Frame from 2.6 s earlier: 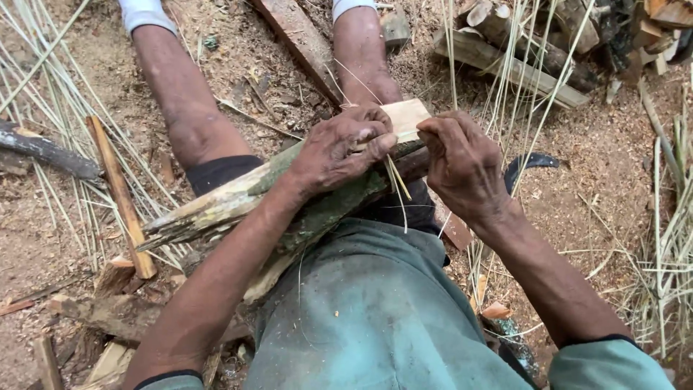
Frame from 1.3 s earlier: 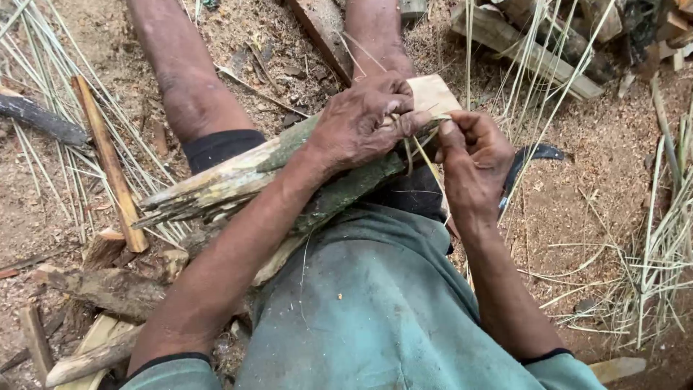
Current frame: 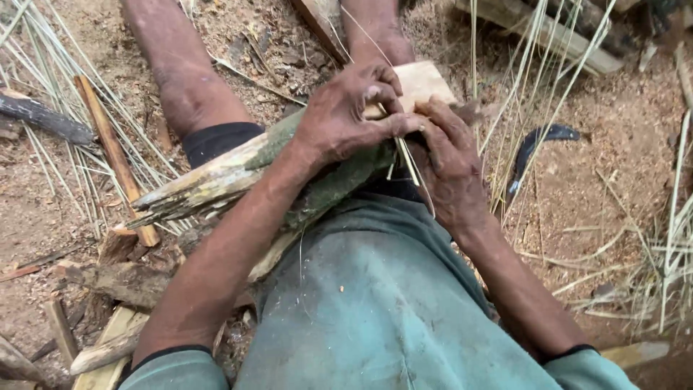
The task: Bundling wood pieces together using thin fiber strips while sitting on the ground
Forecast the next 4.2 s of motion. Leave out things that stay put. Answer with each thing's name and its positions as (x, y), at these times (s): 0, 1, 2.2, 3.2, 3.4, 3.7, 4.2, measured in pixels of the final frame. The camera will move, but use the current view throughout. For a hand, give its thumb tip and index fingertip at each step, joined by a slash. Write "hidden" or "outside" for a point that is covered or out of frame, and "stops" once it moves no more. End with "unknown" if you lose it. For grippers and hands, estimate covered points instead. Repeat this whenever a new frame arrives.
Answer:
bundle of mossy split wood: (303, 179) (314, 173) (323, 169) (310, 123) (308, 120) (341, 125) (391, 130)
thin pale fiber strip: (398, 141) (400, 146) (390, 114) (392, 77) (391, 75) (398, 93) (446, 85)
left hand: (412, 125)/(388, 112) (412, 130)/(392, 116) (405, 80)/(394, 43) (377, 116)/(365, 27) (374, 131)/(358, 40) (389, 133)/(392, 35) (386, 196)/(369, 110)
right hand: (409, 144)/(410, 116) (387, 205)/(394, 212) (451, 126)/(441, 130) (449, 98)/(422, 123) (450, 97)/(429, 121) (442, 109)/(429, 124) (554, 59)/(552, 72)

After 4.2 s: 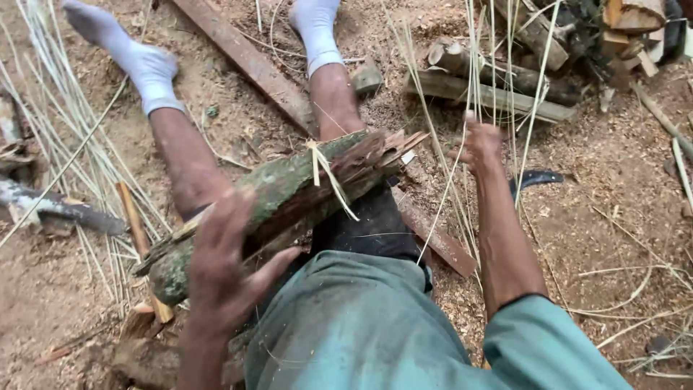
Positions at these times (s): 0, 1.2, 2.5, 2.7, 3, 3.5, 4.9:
bundle of mossy split wood: (284, 204) (248, 220) (283, 289) (301, 281) (301, 277) (300, 267) (289, 251)
thin pale fiber strip: (322, 163) (330, 188) (210, 350) (210, 343) (201, 352) (196, 338) (205, 319)
left hand: (297, 257)/(254, 193) (242, 259)/(269, 230) (303, 190)/(313, 187) (318, 196)/(324, 194) (296, 229)/(303, 223) (298, 201)/(291, 210) (285, 210)/(295, 204)
right hand: (464, 113)/(474, 122) (214, 200)/(249, 186) (470, 253)/(487, 237) (438, 245)/(506, 273) (465, 184)/(462, 161) (432, 179)/(432, 178) (489, 170)/(496, 161)

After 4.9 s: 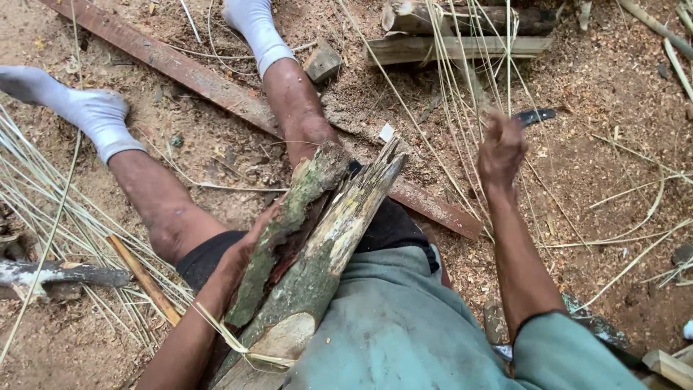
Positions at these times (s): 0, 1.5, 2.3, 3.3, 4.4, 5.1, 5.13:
bundle of mossy split wood: (301, 260) (304, 275) (297, 275) (297, 284) (315, 283) stops
thin pale fiber strip: (238, 347) (231, 370) (217, 358) (225, 371) outside (254, 387) (255, 387)
long thin pale fiber strip: hidden (476, 109) (519, 114) (503, 115) (290, 154) (244, 210) (246, 207)
left hand: (284, 224)/(296, 212) (248, 217)/(262, 213) (260, 203)/(273, 201) (291, 190)/(305, 194) (275, 231)/(292, 217) (282, 230)/(297, 213) (280, 235)/(293, 214)
right hand: (483, 122)/(488, 111) (461, 125)/(461, 120) (519, 100)/(527, 90) (500, 105)/(500, 91) (374, 206)/(372, 187) (384, 217)/(382, 205) (388, 226)/(385, 215)

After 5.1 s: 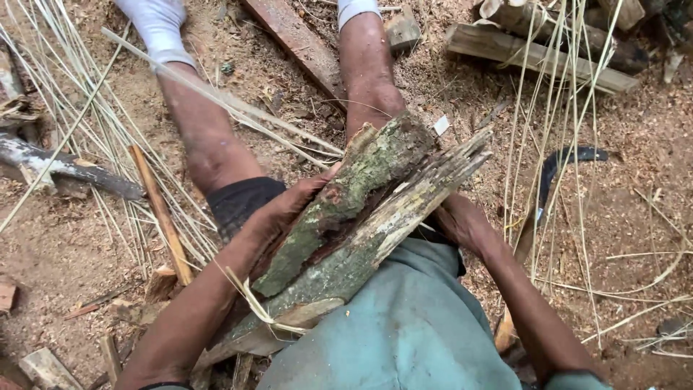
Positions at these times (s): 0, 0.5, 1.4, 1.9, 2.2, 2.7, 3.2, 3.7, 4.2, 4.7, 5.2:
bundle of mossy split wood: (338, 234) (326, 216) (331, 235) (336, 239) (333, 215) (342, 218) (350, 207) (343, 212) (317, 217) (335, 211) (334, 214)
thin pale fiber strip: (260, 312) (245, 289) (269, 304) (285, 296) (271, 289) (279, 285) (290, 278) (260, 245) (254, 274) (250, 252) (252, 257)
long thin pale fiber strip: (292, 139) (392, 211) (409, 224) (397, 193) (358, 155) (374, 157) (363, 150) (355, 154) (345, 138) (358, 155) (365, 160)
left hand: (327, 175)/(339, 161) (339, 167)/(356, 163) (339, 157)/(358, 134) (383, 153)/(365, 134) (332, 140)/(352, 134) (340, 147)/(357, 135) (335, 123)/(350, 127) (271, 52)/(305, 69) (333, 38)/(337, 75) (296, 47)/(316, 86) (364, 154)/(350, 149)
right hand: (428, 204)/(427, 193) (531, 184)/(581, 156) (455, 242)/(439, 226) (328, 121)/(350, 125) (447, 250)/(381, 247) (431, 89)/(410, 116) (401, 213)/(395, 229) (360, 213)/(376, 219) (361, 150)/(368, 187) (377, 213)/(393, 222) (390, 220)/(391, 237)

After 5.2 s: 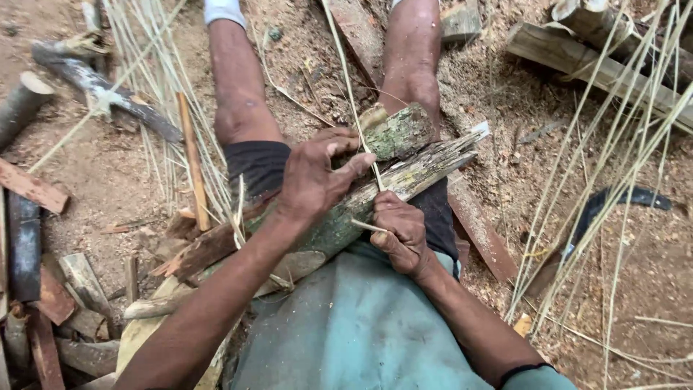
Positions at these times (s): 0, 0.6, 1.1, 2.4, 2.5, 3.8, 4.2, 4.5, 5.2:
bundle of mossy split wood: (330, 211) (305, 214) (282, 219) (265, 218) stops
long thin pale fiber strip: (372, 165) (370, 160) (372, 151) (369, 152) (366, 150) (394, 138) (356, 127) (372, 122) (374, 123)
left hand: (373, 158)/(363, 150) (364, 147)/(356, 144) (360, 144)/(350, 137) (352, 130)/(332, 115) (347, 127)/(329, 118) (345, 147)/(344, 139) (350, 139)/(331, 128) (346, 148)/(339, 137) (356, 148)/(337, 140)
right hand: (379, 232)/(381, 248) (475, 166)/(448, 213) (457, 163)/(425, 177) (399, 173)/(416, 175) (398, 173)/(411, 179) (452, 119)/(471, 123) (370, 112)/(369, 124) (409, 82)/(428, 96) (402, 72)/(411, 68)

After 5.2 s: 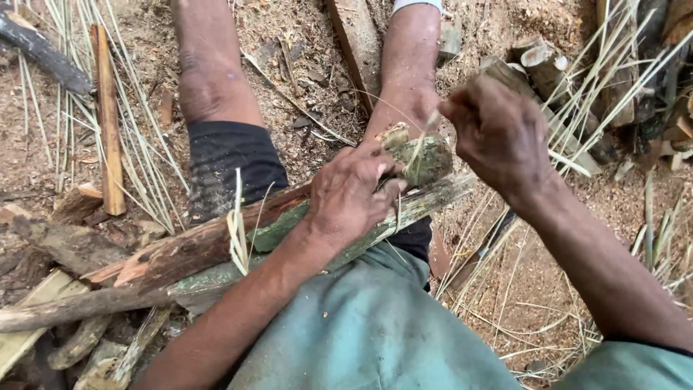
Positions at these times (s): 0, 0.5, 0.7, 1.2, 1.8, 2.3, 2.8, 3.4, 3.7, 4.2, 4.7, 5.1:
bundle of mossy split wood: (276, 233) (304, 233) (308, 235) (311, 234) (331, 227) (332, 233) (338, 239) (332, 244) (331, 244) (324, 244) stops
thin pale fiber strip: (239, 255) (255, 269) (255, 276) (260, 281) (261, 277) (264, 288) (273, 293) stops
long thin pale fiber strip: (417, 154) (411, 208) (398, 194) (399, 169) (451, 225) (437, 223) (422, 217) (437, 173) (442, 164) (438, 157) stops
left hand: (400, 177)/(385, 166) (389, 207)/(407, 172) (416, 214)/(405, 138) (408, 191)/(402, 118) (435, 222)/(448, 192) (444, 201)/(427, 190) (451, 200)/(426, 196) (448, 143)/(442, 149) (445, 163)/(455, 122) (445, 159)/(455, 128) (450, 160)/(459, 131) (451, 154)/(449, 136)
right hand: (449, 108)/(461, 110) (421, 265)/(428, 259) (413, 204)/(411, 199) (418, 116)/(442, 138) (499, 305)/(496, 286) (452, 279)/(456, 255) (497, 220)/(482, 206) (458, 167)/(456, 160) (445, 155)/(447, 150) (422, 159)/(421, 156) (438, 150)/(443, 150) (414, 185)/(417, 178)

